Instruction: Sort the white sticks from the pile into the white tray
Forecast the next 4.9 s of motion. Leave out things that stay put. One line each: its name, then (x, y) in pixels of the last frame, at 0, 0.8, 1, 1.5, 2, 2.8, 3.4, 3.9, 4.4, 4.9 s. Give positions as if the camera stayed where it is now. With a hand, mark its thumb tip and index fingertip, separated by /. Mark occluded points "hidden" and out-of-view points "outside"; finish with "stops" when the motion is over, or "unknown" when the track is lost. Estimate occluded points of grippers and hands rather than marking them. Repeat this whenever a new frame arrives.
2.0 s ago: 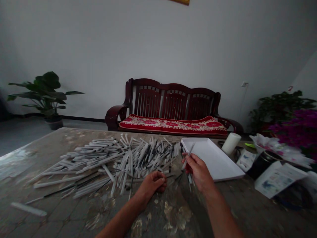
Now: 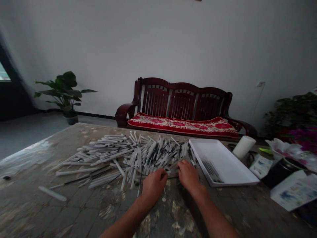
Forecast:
white pen: hidden (172, 167) (171, 165) (157, 165) (156, 165) (152, 162) (154, 162) (157, 162) (158, 163) (160, 162)
thin black pen refill: (171, 178) (171, 178) (171, 178) (171, 178) (171, 177) (170, 175) (185, 160) (178, 163) (177, 165) hidden
left hand: (165, 176)/(166, 178) (164, 175)/(166, 177) (167, 174)/(170, 171) (163, 163)/(162, 167) (161, 162)/(158, 164) (156, 159)/(155, 162) (156, 160)/(155, 162) (158, 161)/(157, 163) stops
right hand: (180, 169)/(176, 168) (177, 166)/(172, 165) (175, 165)/(170, 160) (178, 171)/(174, 171) (175, 177)/(170, 178) (179, 176)/(173, 177) (187, 161)/(186, 161) (184, 163)/(183, 164) (182, 164)/(181, 164) (172, 170)/(173, 164)

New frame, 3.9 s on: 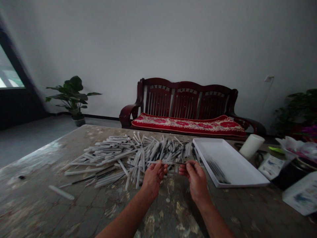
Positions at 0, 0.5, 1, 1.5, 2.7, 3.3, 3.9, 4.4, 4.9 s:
right hand: (188, 163)/(186, 164) (185, 164)/(185, 164) (176, 170)/(176, 164) (172, 174)/(167, 173) (173, 171)/(170, 169) (180, 169)/(177, 163) (180, 168)/(177, 163) (179, 166)/(181, 160) (178, 166)/(180, 161)

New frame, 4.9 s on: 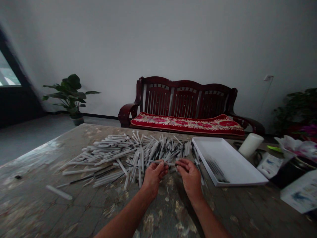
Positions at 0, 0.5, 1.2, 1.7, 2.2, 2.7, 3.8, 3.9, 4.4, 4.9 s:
right hand: (177, 166)/(179, 160) (178, 167)/(177, 163) (178, 167)/(176, 167) (180, 165)/(178, 175) (180, 165)/(178, 174) (178, 166)/(178, 174) (179, 164)/(177, 175) (182, 163)/(180, 172) (182, 166)/(179, 168) (182, 169)/(179, 168)

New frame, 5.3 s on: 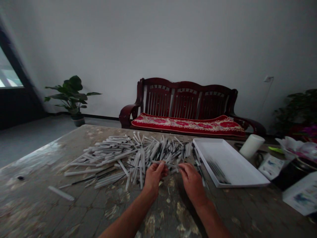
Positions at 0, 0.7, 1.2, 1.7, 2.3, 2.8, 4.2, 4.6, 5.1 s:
white pen: (164, 165) (168, 167) (171, 164) (182, 169) (221, 158) (223, 168) hidden hidden hidden
left hand: (166, 161)/(164, 163) (169, 165)/(168, 165) (168, 164)/(167, 163) (174, 177)/(181, 170) (174, 193)/(183, 200) (174, 191)/(182, 199) (162, 163)/(162, 163) (155, 149)/(156, 148) (154, 158)/(157, 157)
right hand: (181, 169)/(177, 167) (180, 171)/(176, 169) (181, 168)/(179, 164) (186, 161)/(183, 163) (222, 157)/(221, 159) (222, 165)/(220, 167) (185, 162)/(180, 157) (185, 160)/(179, 158) (179, 157)/(175, 157)

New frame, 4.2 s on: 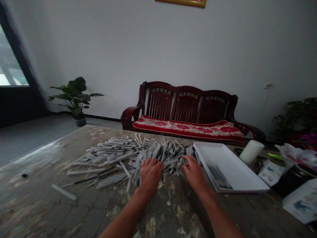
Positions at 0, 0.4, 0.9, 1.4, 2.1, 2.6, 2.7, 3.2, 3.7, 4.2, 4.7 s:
white pen: hidden hidden hidden (159, 160) (160, 160) (161, 162) (163, 162) (173, 159) (162, 166) stops
thin black pen refill: hidden hidden (178, 159) (187, 156) (187, 158) (184, 162) (179, 162) hidden hidden hidden hidden
left hand: (163, 166)/(162, 165) (156, 152)/(158, 150) (155, 160)/(158, 159) (154, 163)/(157, 161) (154, 163)/(158, 161) (157, 165)/(159, 162) (159, 166)/(162, 163) (167, 167)/(167, 163) (164, 161)/(161, 165) stops
right hand: (185, 165)/(181, 160) (185, 163)/(180, 161) (180, 160)/(176, 160) (194, 155)/(192, 155) (194, 157)/(192, 156) (189, 160)/(187, 160) (184, 162)/(181, 162) (183, 162)/(180, 161) (174, 168)/(171, 167) (178, 173)/(176, 174) (176, 170)/(175, 168)

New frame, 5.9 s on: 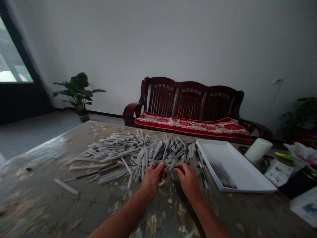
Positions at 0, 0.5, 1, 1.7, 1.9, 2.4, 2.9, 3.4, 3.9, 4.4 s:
white pen: (162, 165) (165, 166) (164, 167) (165, 169) (164, 166) (164, 167) (170, 166) (156, 159) (157, 161) (161, 164)
small translucent pen cap: hidden hidden hidden hidden hidden hidden hidden (173, 176) (174, 173) (172, 169)
left hand: (165, 161)/(164, 164) (167, 162)/(166, 165) (167, 163)/(165, 167) (168, 165)/(166, 168) (167, 163)/(165, 169) (167, 163)/(164, 169) (167, 167)/(166, 166) (159, 160)/(160, 160) (158, 158)/(157, 161) (163, 161)/(161, 163)
right hand: (176, 168)/(174, 167) (178, 166)/(176, 173) (176, 168)/(176, 173) (178, 166)/(178, 176) (176, 167)/(176, 175) (174, 169)/(175, 177) (180, 166)/(181, 176) (176, 172)/(174, 172) (176, 171)/(174, 172) (174, 170)/(171, 169)

